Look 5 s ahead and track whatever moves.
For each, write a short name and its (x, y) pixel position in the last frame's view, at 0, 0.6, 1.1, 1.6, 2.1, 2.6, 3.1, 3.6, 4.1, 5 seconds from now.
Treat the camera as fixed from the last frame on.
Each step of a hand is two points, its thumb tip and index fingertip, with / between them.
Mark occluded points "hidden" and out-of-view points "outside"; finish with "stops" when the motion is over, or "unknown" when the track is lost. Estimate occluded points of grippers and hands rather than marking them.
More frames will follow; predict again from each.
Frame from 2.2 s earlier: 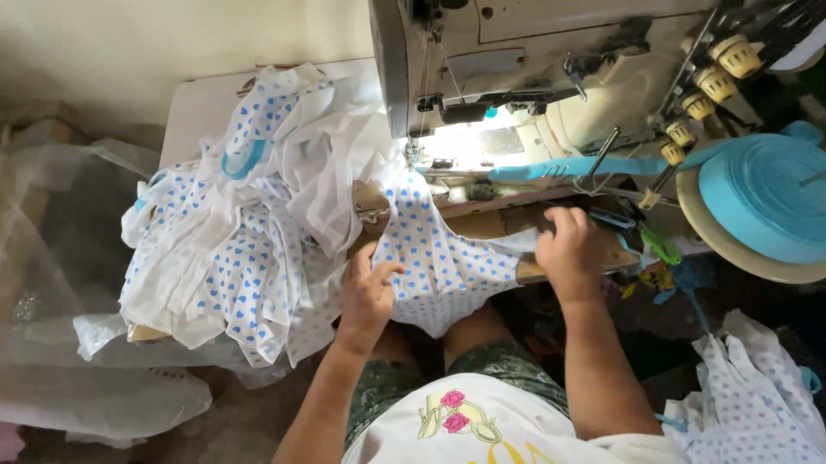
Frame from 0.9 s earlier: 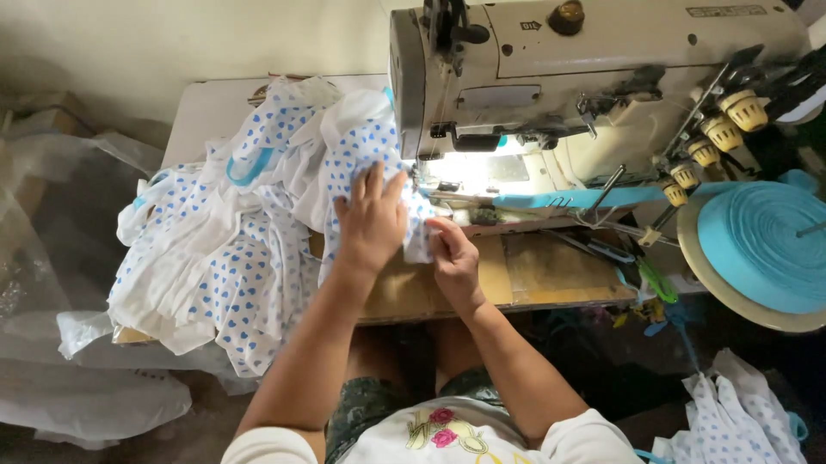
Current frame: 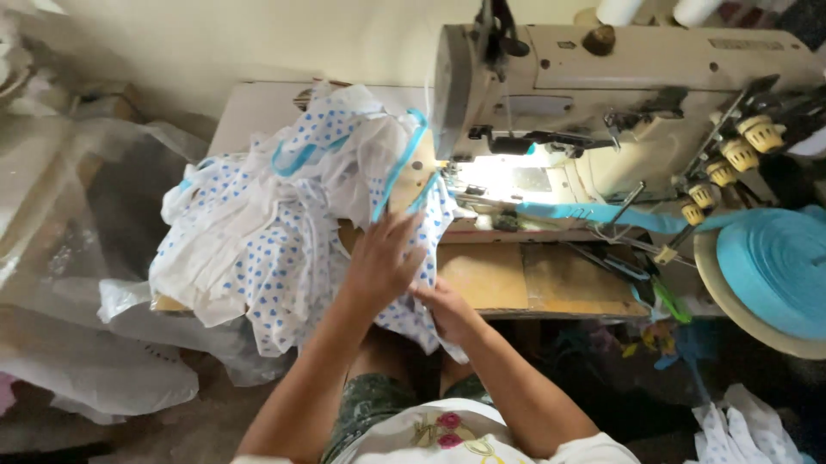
white garment with blue hearts: (400, 238) (374, 287) (360, 265) (376, 255) (391, 248) (399, 239) (400, 217) (400, 192) (393, 171) (358, 149)
left hand: (420, 246)/(424, 217) (412, 336)/(408, 337) (398, 242)/(395, 247) (432, 227)/(442, 207) (443, 215)/(441, 188) (438, 221)/(429, 194) (431, 205)/(432, 183) (395, 235)/(404, 232) (367, 230)/(374, 197) (305, 282)/(307, 268)
right hand: (401, 282)/(396, 275) (391, 299)/(374, 249) (404, 293)/(401, 294) (442, 272)/(443, 284) (483, 267)/(482, 269) (464, 298)/(464, 302) (454, 273)/(449, 261) (458, 239)/(452, 218) (460, 272)/(456, 253) (331, 157)/(317, 119)

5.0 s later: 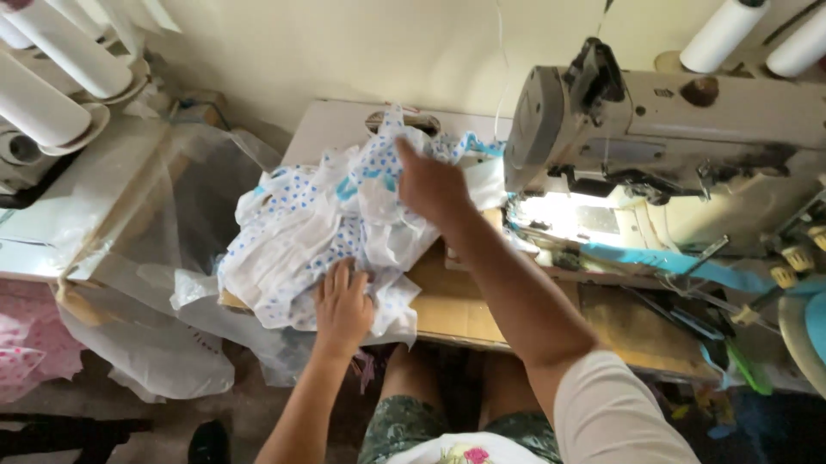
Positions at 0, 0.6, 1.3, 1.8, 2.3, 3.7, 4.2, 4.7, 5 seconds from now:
white garment with blue hearts: (432, 174) (444, 165) (447, 154) (432, 151) (444, 161) stops
white garment with blue hearts: (374, 290) (374, 290) (374, 290) (378, 282) (384, 273) (414, 302) (404, 305) (399, 297) (404, 305)
left hand: (362, 295)/(365, 282) (360, 286)/(365, 271) (353, 278)/(356, 260) (358, 296)/(362, 274) (389, 280)/(401, 258) (349, 241)/(352, 245) (360, 255)/(377, 244) (322, 254)/(333, 256) (334, 273)/(340, 271)
right hand: (404, 178)/(395, 142) (369, 152)/(379, 153) (357, 194)/(357, 170) (398, 170)/(384, 157) (387, 244)/(407, 263) (408, 243)/(408, 201) (398, 262)/(394, 243) (425, 266)/(432, 267) (432, 300)/(439, 305)

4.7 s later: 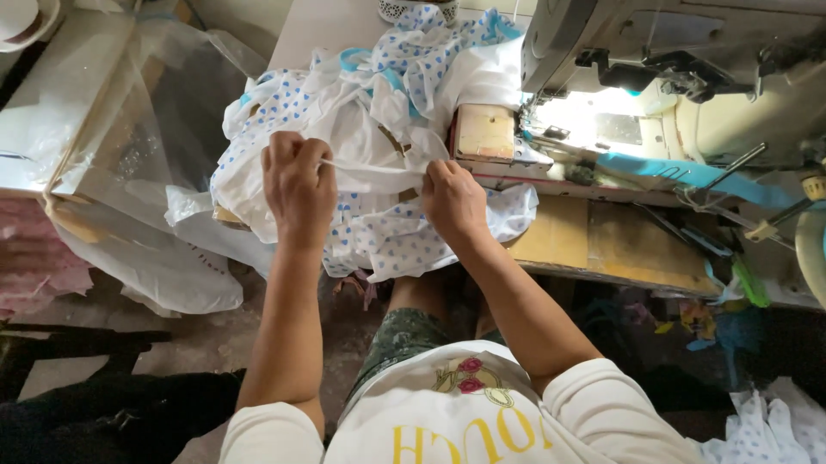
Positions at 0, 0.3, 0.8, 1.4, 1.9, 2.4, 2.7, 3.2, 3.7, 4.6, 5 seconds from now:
white garment with blue hearts: (400, 213) (407, 219) (435, 262) (439, 268) (436, 267) (440, 219) (446, 210) (447, 214) (463, 194) (446, 207) (466, 186)
left hand: (315, 162)/(328, 164) (328, 181)/(335, 177) (378, 235)/(386, 223) (380, 245)/(390, 237) (374, 245)/(381, 234) (501, 138)/(519, 124) (509, 161)/(516, 145) (519, 170)/(524, 141) (485, 197)/(490, 176) (459, 209)/(475, 192) (461, 175)/(459, 145)
right hand: (427, 180)/(434, 182) (435, 212)/(442, 218) (503, 297)/(496, 298) (497, 336)/(473, 317) (483, 307)/(485, 316) (505, 222)/(506, 226) (516, 237)/(517, 243) (533, 244)/(531, 250) (521, 224)/(520, 227) (527, 232)/(523, 234) (525, 238)/(518, 242)

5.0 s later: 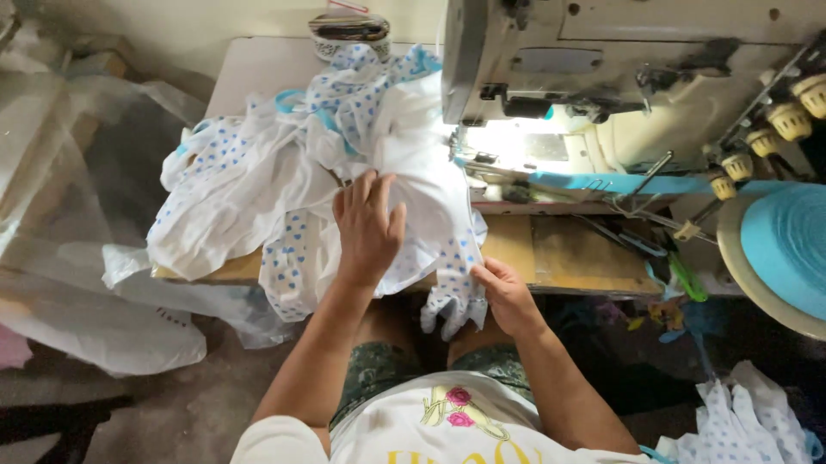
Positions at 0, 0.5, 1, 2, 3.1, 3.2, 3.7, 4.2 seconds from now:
white garment with blue hearts: (407, 219) (422, 219) (432, 243) (404, 166) (401, 215) (406, 223) (435, 239) (371, 262)
left hand: (401, 208)/(395, 180) (438, 208)/(431, 178) (406, 284)/(428, 273) (448, 187)/(436, 186) (386, 256)/(397, 256) (376, 237)/(395, 227) (435, 209)/(450, 182) (408, 242)/(400, 211)
right hand: (470, 263)/(464, 268) (455, 202)/(460, 214) (588, 258)/(583, 240) (465, 215)/(463, 207) (448, 225)/(434, 216) (429, 236)/(425, 235) (503, 270)/(499, 259) (382, 257)/(363, 214)

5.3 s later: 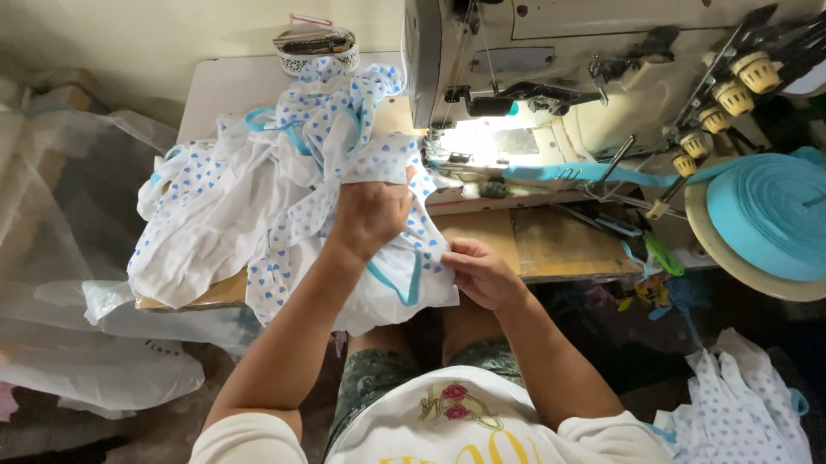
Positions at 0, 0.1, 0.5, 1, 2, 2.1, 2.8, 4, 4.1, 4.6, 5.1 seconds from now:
white garment with blue hearts: (368, 238) (371, 233) (392, 222) (394, 225) (393, 193) (383, 181) (335, 123) (321, 138) stops
white garment with blue hearts: hidden hidden hidden hidden hidden hidden hidden (154, 192) (173, 192) (257, 194) (477, 181)
left hand: (411, 186)/(395, 207) (420, 184)/(403, 182) (421, 160)/(408, 130) (423, 191)/(414, 168) (383, 210)/(391, 208) (372, 177)/(383, 178) (282, 102)/(273, 39) (54, 147)/(15, 130) (68, 152)/(33, 126) (236, 179)/(219, 136) (295, 275)/(307, 258)
right hand: (440, 252)/(435, 256) (460, 251)/(457, 253) (482, 228)/(478, 229) (459, 271)/(454, 275) (449, 207)/(445, 186) (440, 192)/(431, 182) (413, 268)/(408, 261) (279, 184)/(271, 147) (252, 227)/(238, 193) (243, 213)/(249, 162) (604, 162)/(573, 126)

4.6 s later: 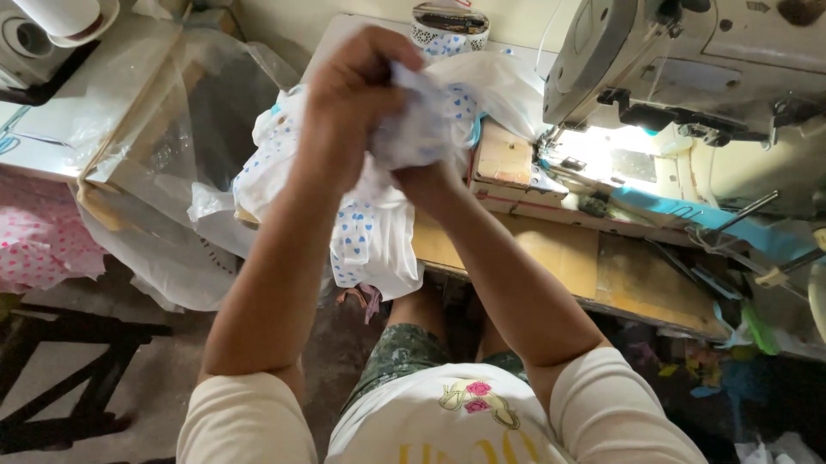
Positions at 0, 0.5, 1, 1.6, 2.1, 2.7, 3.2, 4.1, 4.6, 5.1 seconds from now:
white garment with blue hearts: (407, 135) (609, 184) (458, 225) (464, 230) (469, 229) (474, 230) (424, 244) (437, 258) (420, 241) (454, 231)
left hand: (403, 115)/(411, 68) (377, 229)/(390, 217) (317, 206)/(317, 170) (397, 199)/(398, 195) (406, 198)/(405, 204) (387, 209)/(386, 213) (357, 172)/(368, 164) (419, 218)/(417, 218) (440, 260)/(449, 238) (477, 162)/(486, 162)
right hand: (383, 150)/(399, 106) (809, 188)/(800, 139) (616, 269)/(648, 253) (487, 257)/(487, 259) (453, 246)/(448, 244) (534, 244)/(535, 245) (443, 256)/(440, 254) (483, 295)/(479, 289) (479, 282)/(477, 276) (490, 251)/(491, 257)

